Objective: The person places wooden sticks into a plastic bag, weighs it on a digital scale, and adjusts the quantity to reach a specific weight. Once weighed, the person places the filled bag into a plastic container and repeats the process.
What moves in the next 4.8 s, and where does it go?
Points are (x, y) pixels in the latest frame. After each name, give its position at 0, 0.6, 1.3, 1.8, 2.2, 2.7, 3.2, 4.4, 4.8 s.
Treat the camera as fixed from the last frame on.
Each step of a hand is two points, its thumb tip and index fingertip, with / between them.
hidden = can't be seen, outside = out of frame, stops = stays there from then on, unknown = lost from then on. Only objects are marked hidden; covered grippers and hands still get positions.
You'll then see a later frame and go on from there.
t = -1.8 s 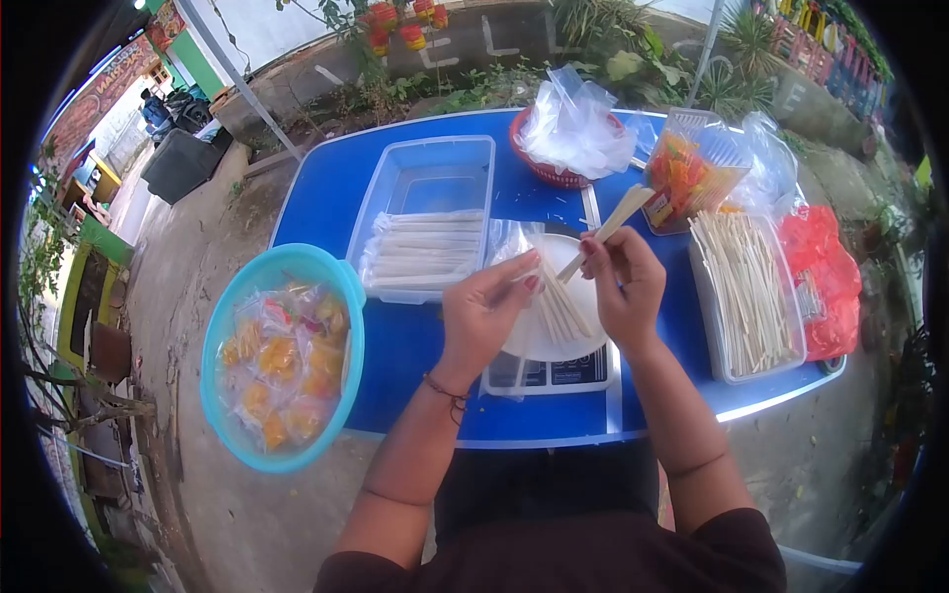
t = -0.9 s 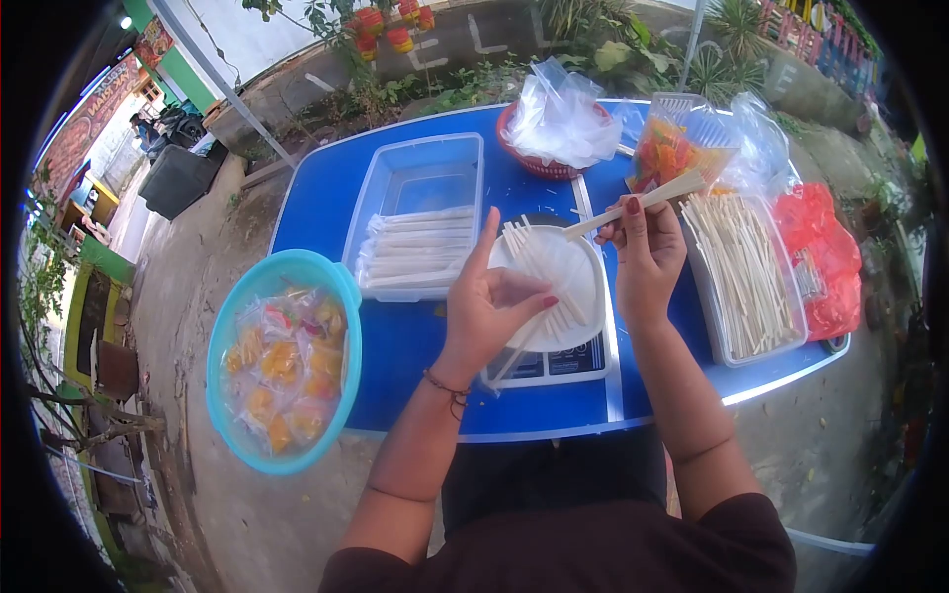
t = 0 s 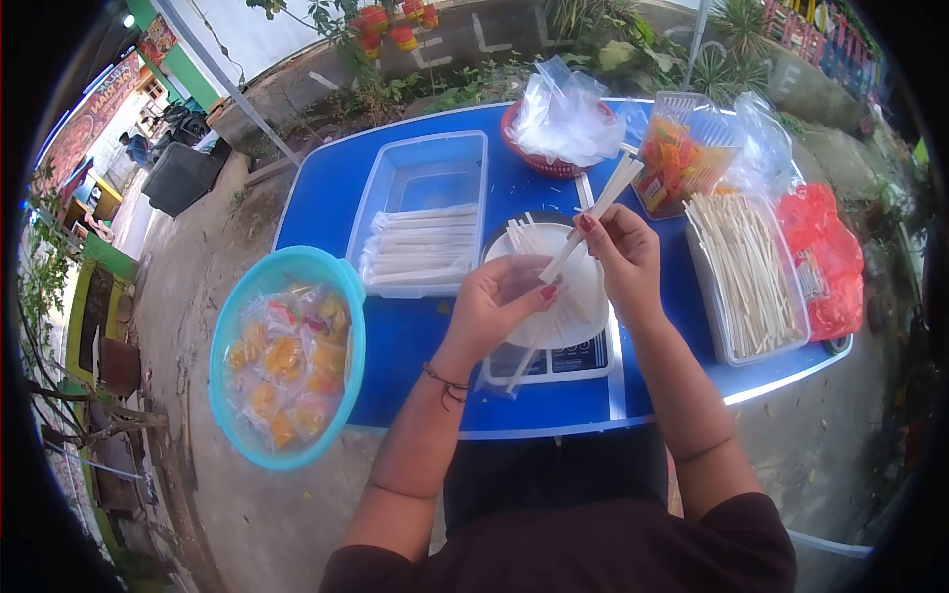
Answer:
small clear plastic bag: (525, 323) (525, 323) (532, 331) (527, 322) (530, 316) (496, 277) (509, 287) (524, 295) (524, 295)
small bunch of wooden sticks: (592, 218) (575, 232) (579, 254) (547, 312) (551, 316) (515, 288) (527, 305) (535, 307) (535, 308)
small bunch of wooden sticks: (547, 276) (547, 276) (547, 276) (547, 276) (547, 276) (542, 268) (538, 254) (542, 238) (546, 242)
left hand: (550, 288)/(549, 263) (539, 279)/(546, 264) (544, 289)/(552, 276) (528, 273)/(539, 259) (540, 292)/(547, 280) (491, 250)/(506, 244) (513, 263)/(528, 259) (517, 278)/(534, 274) (517, 281)/(533, 276)
right hand: (584, 219)/(581, 227) (564, 238)/(582, 190) (584, 223)/(607, 170) (561, 243)/(554, 226) (566, 237)/(564, 231) (550, 278)/(566, 277) (551, 266)/(556, 263) (548, 255)/(546, 242) (547, 256)/(551, 246)

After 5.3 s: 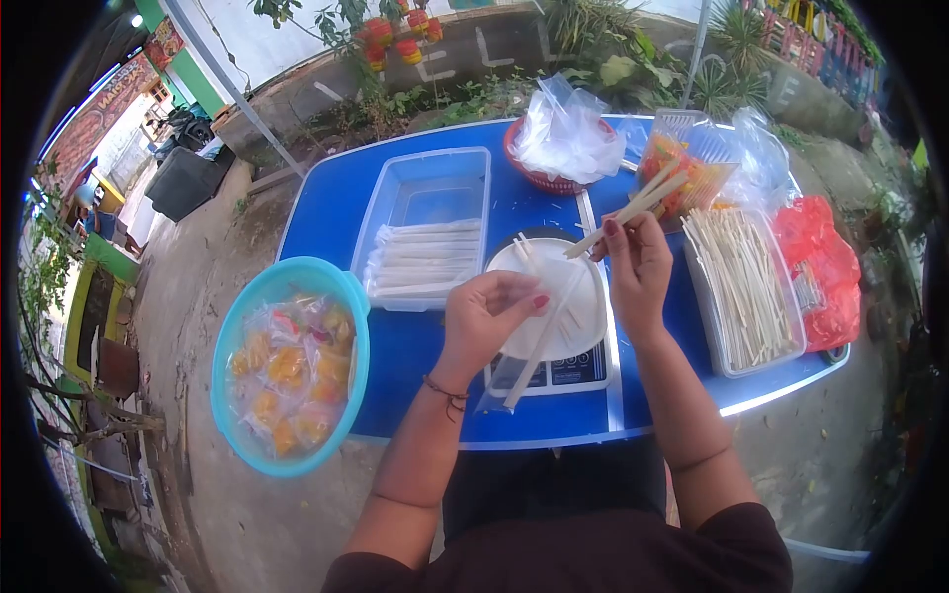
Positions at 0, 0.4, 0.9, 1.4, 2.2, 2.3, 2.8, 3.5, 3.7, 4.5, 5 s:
small clear plastic bag: (534, 326) (535, 326) (533, 329) (530, 329) (523, 339) (522, 340) (517, 326) (508, 298) (506, 298) (509, 305) (511, 310)
small bunch of wooden sticks: (627, 212) (636, 213) (637, 215) (605, 228) (572, 263) (570, 265) (527, 327) hidden hidden hidden hidden
left hand: (541, 302)/(535, 283) (547, 308)/(535, 285) (550, 315)/(533, 277) (541, 301)/(529, 272) (542, 302)/(544, 285) (539, 298)/(542, 281) (522, 283)/(528, 265) (513, 274)/(511, 266) (502, 269)/(510, 265) (503, 271)/(515, 266) (508, 275)/(521, 274)
right hand: (608, 223)/(606, 227) (631, 221)/(619, 220) (633, 220)/(621, 222) (596, 229)/(594, 242) (580, 241)/(615, 185) (576, 244)/(599, 190) (555, 263)/(541, 246) (552, 284)/(564, 277) (551, 286)/(564, 285) (560, 292)/(573, 292) (560, 294)/(569, 289)

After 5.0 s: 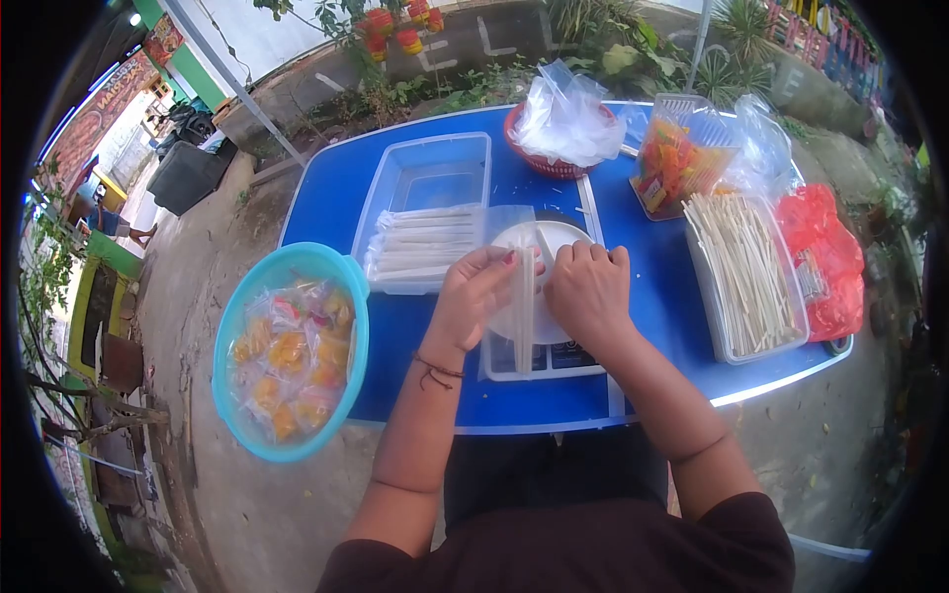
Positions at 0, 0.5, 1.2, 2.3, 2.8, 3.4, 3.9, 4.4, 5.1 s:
small clear plastic bag: (510, 292) (513, 297) (522, 304) (540, 322) (533, 316) (536, 314) (537, 315) (532, 312) (542, 289)
few thin wooden sticks: (550, 267) (543, 258) (544, 258) (641, 208) (587, 216) (580, 241) (579, 249) (549, 302) hidden
left hand: (507, 257)/(520, 256) (511, 262)/(520, 262) (522, 270)/(531, 272) (560, 319)/(559, 306) (549, 298)/(549, 288) (543, 283)/(553, 284) (542, 284)/(552, 284) (529, 272)/(541, 270) (533, 279)/(542, 277)
right hand: (560, 277)/(569, 272) (546, 262)/(560, 265) (550, 265)/(559, 267) (650, 211)/(637, 205) (588, 219)/(581, 223) (592, 221)/(593, 177) (591, 220)/(591, 188) (572, 237)/(572, 236) (582, 239)/(588, 231)

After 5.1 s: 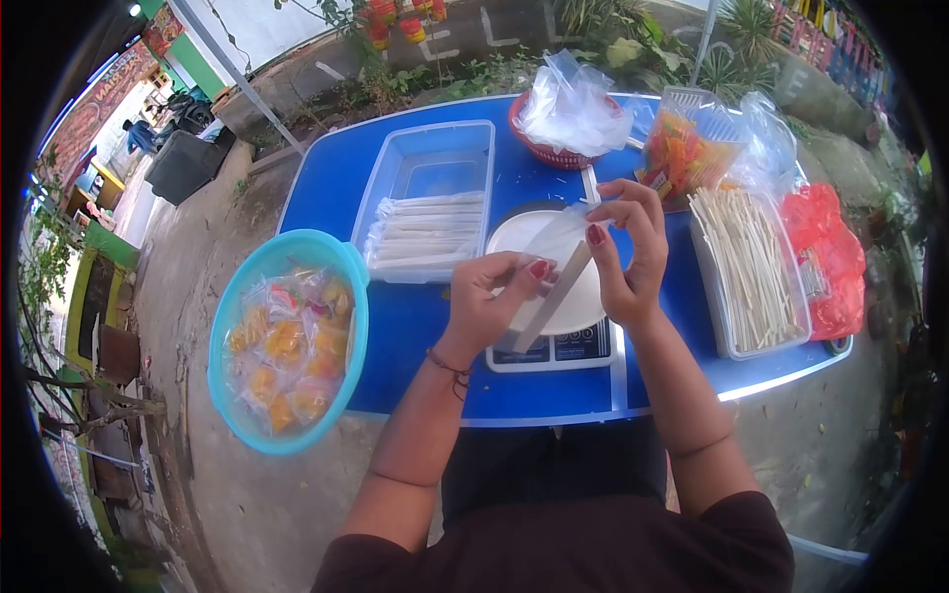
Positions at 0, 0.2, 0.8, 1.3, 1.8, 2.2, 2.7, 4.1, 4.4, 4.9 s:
small clear plastic bag: (549, 279) (542, 273) (533, 273) (534, 251) (531, 242) (542, 240) (548, 241) (570, 245) (518, 222) (474, 225)
left hand: (539, 269)/(548, 267) (532, 263)/(543, 261) (516, 251)/(528, 251) (512, 256)/(518, 241) (523, 259)/(519, 238) (538, 268)/(533, 243) (543, 273)/(539, 249) (549, 278)/(547, 253) (517, 251)/(505, 230) (484, 234)/(488, 220)
right hand: (590, 229)/(596, 221) (583, 237)/(588, 229) (572, 259)/(574, 245) (524, 282)/(542, 258) (548, 266)/(563, 232) (562, 280)/(567, 203) (583, 264)/(589, 198) (572, 286)/(558, 199) (531, 273)/(542, 215) (535, 272)/(528, 264)

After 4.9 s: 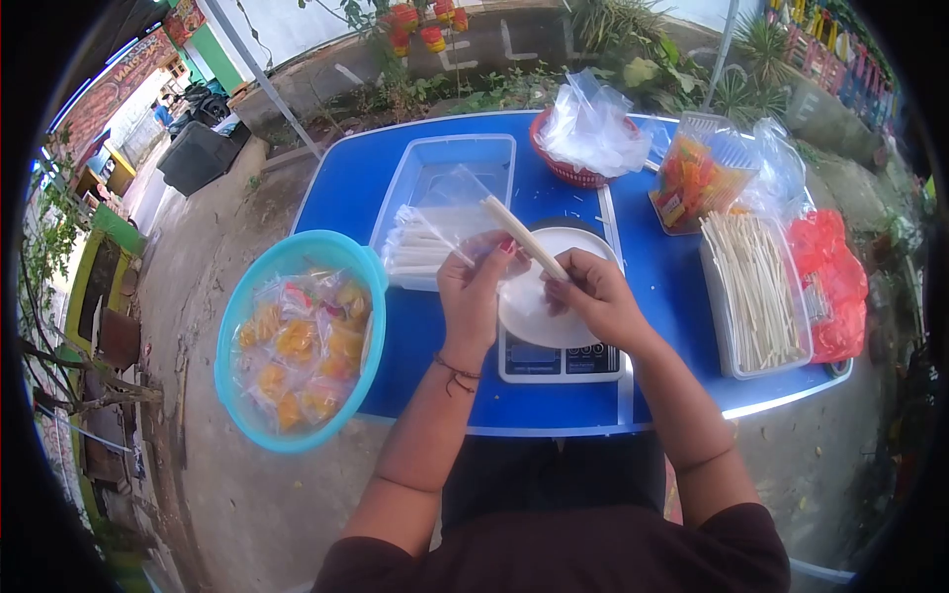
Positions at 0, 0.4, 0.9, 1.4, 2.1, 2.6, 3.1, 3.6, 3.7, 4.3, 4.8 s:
small clear plastic bag: (497, 237) (491, 251) (503, 259) (496, 252) (504, 257) (508, 246) (500, 238) (506, 239) (513, 232) (502, 233) (510, 232)
left hand: (507, 246)/(511, 233) (492, 246)/(495, 240) (490, 244)/(494, 234) (483, 240)/(498, 229) (487, 230)/(492, 220) (489, 232)/(507, 220) (499, 233)/(513, 217) (508, 237)/(521, 216) (512, 240)/(522, 230) (516, 240)/(520, 228) (513, 241)/(492, 211)
right hand: (552, 286)/(546, 278) (551, 293)/(530, 248) (557, 295)/(536, 251) (572, 279)/(535, 247) (568, 279)/(551, 254) (564, 278)/(544, 242) (574, 277)/(542, 238) (565, 278)/(548, 253) (567, 273)/(551, 249) (568, 276)/(550, 257) (556, 285)/(553, 259)

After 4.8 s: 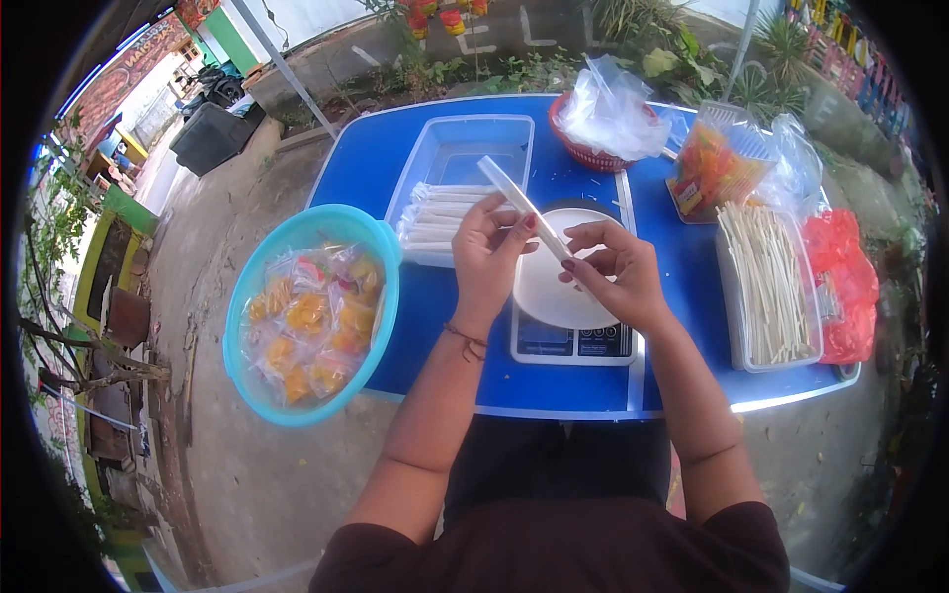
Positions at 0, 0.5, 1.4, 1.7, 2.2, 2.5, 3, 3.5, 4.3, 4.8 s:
small clear plastic bag: (526, 211) (529, 212) (444, 159) (459, 177) (464, 186) (470, 183) (463, 182) stops
thick bundle of wooden sticks: hidden hidden hidden hidden hidden hidden hidden hidden (789, 279) (843, 243)
left hand: (530, 218)/(509, 189) (536, 221)/(492, 171) (460, 194)/(434, 156) (462, 202)/(447, 172) (463, 197)/(447, 189) (463, 191)/(451, 173) (558, 204)/(563, 170) (750, 322)/(761, 276) (758, 310)/(766, 279) (758, 287)/(765, 259)
right hand: (571, 265)/(569, 238) (570, 266)/(568, 245) (487, 168)/(475, 160) (488, 175)/(480, 167) (493, 184)/(489, 187) (484, 177)/(477, 178) (583, 218)/(576, 210) (787, 292)/(796, 285) (786, 277)/(791, 278) (836, 242)/(829, 242)

